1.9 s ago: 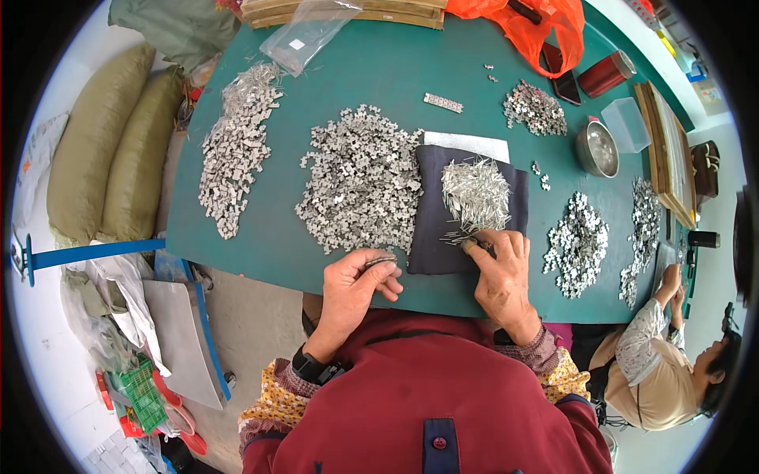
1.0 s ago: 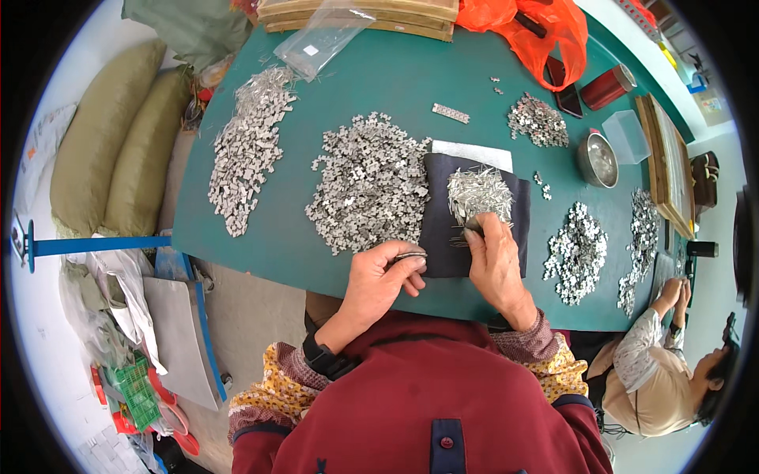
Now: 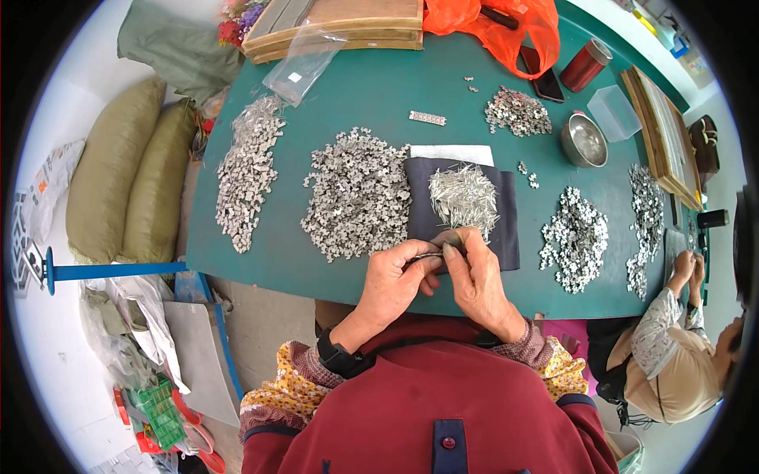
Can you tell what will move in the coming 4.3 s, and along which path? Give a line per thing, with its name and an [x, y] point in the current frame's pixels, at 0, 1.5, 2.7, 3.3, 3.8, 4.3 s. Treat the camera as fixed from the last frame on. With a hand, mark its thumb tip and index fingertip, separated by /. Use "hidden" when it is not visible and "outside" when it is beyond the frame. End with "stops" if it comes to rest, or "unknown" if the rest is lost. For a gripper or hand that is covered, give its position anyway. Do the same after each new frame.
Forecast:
metal watch band segment: [426, 255] [417, 269] [429, 275] [433, 283] stops
left hand: [435, 258]/[441, 257] [424, 272]/[429, 274] [434, 279]/[439, 278] [435, 285]/[440, 286] stops
right hand: [449, 248]/[448, 243] [451, 248]/[451, 244] [447, 274]/[439, 258] [447, 289]/[433, 269] [452, 305]/[437, 289] [477, 280]/[460, 257]

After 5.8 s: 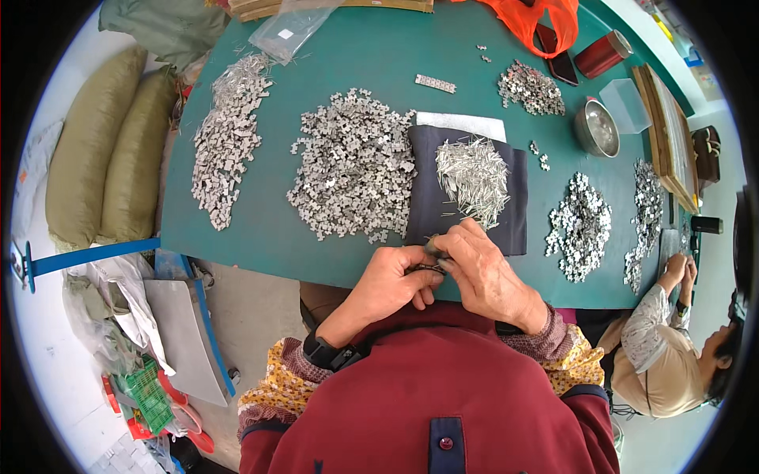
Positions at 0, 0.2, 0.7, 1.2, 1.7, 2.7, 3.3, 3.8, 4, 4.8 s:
left hand: [436, 276]/[437, 275] [437, 275]/[441, 275] [435, 279]/[440, 281] [438, 273]/[447, 250] [436, 269]/[434, 266] [437, 276]/[447, 275] [437, 278]/[445, 279] [438, 279]/[444, 283] [437, 277]/[443, 282] [441, 290]/[452, 249]
right hand: [454, 266]/[438, 246] [452, 270]/[437, 247] [437, 290]/[429, 268] [464, 272]/[451, 255] [476, 229]/[472, 219] [447, 267]/[429, 244] [445, 266]/[428, 247] [445, 269]/[427, 249] [439, 279]/[421, 256] [454, 289]/[434, 270]

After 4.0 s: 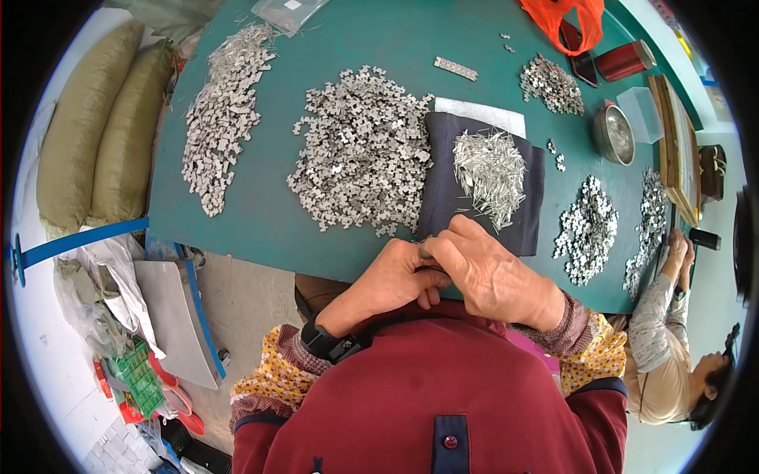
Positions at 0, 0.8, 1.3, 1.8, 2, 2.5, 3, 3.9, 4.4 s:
metal watch band segment: [434, 268] [443, 279] [438, 280] [443, 271] [442, 268] [432, 254] [393, 239] [438, 217] [487, 218]
left hand: [444, 275]/[450, 279] [449, 290]/[463, 247] [451, 293]/[464, 241] [448, 281]/[457, 229] [450, 279]/[460, 229] [434, 264]/[446, 230] [401, 248]/[410, 234] [447, 224]/[450, 225] [495, 227]/[495, 226]
right hand: [449, 279]/[432, 255] [463, 289]/[446, 270] [465, 298]/[441, 272] [474, 286]/[458, 262] [462, 279]/[453, 257] [457, 260]/[453, 227] [437, 250]/[430, 223] [573, 218]/[575, 215] [550, 219]/[558, 217]

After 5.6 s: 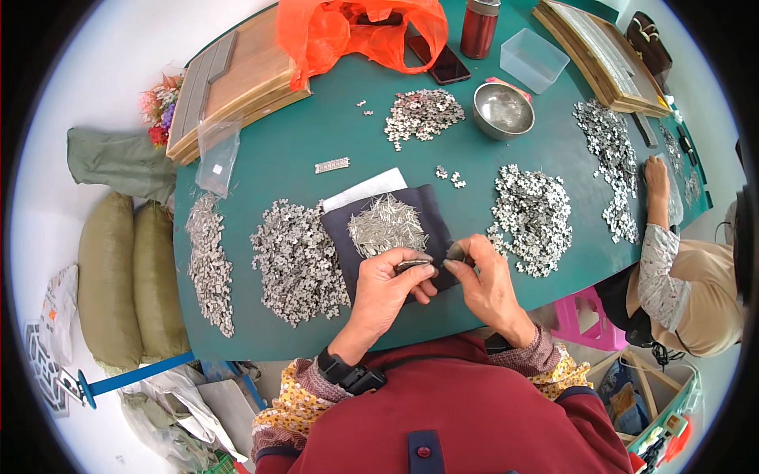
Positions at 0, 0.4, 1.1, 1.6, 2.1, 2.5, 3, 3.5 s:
metal watch band segment: [414, 263] [417, 273] [413, 279] [417, 279] [434, 280] [430, 281] stops
small metal link: [447, 261] [437, 273] hidden hidden hidden hidden hidden hidden
left hand: [428, 268]/[431, 261] [430, 277]/[435, 272] [423, 281]/[429, 275] [429, 284]/[434, 277] [449, 285]/[453, 279] [446, 285]/[449, 282] [445, 285]/[449, 279] [440, 280]/[445, 278]
right hand: [453, 264]/[456, 254] [446, 277]/[448, 269] [516, 263]/[517, 258] [492, 269]/[502, 262] [466, 279]/[471, 277] [459, 283]/[463, 281] [456, 281]/[462, 280] [455, 280]/[457, 275]

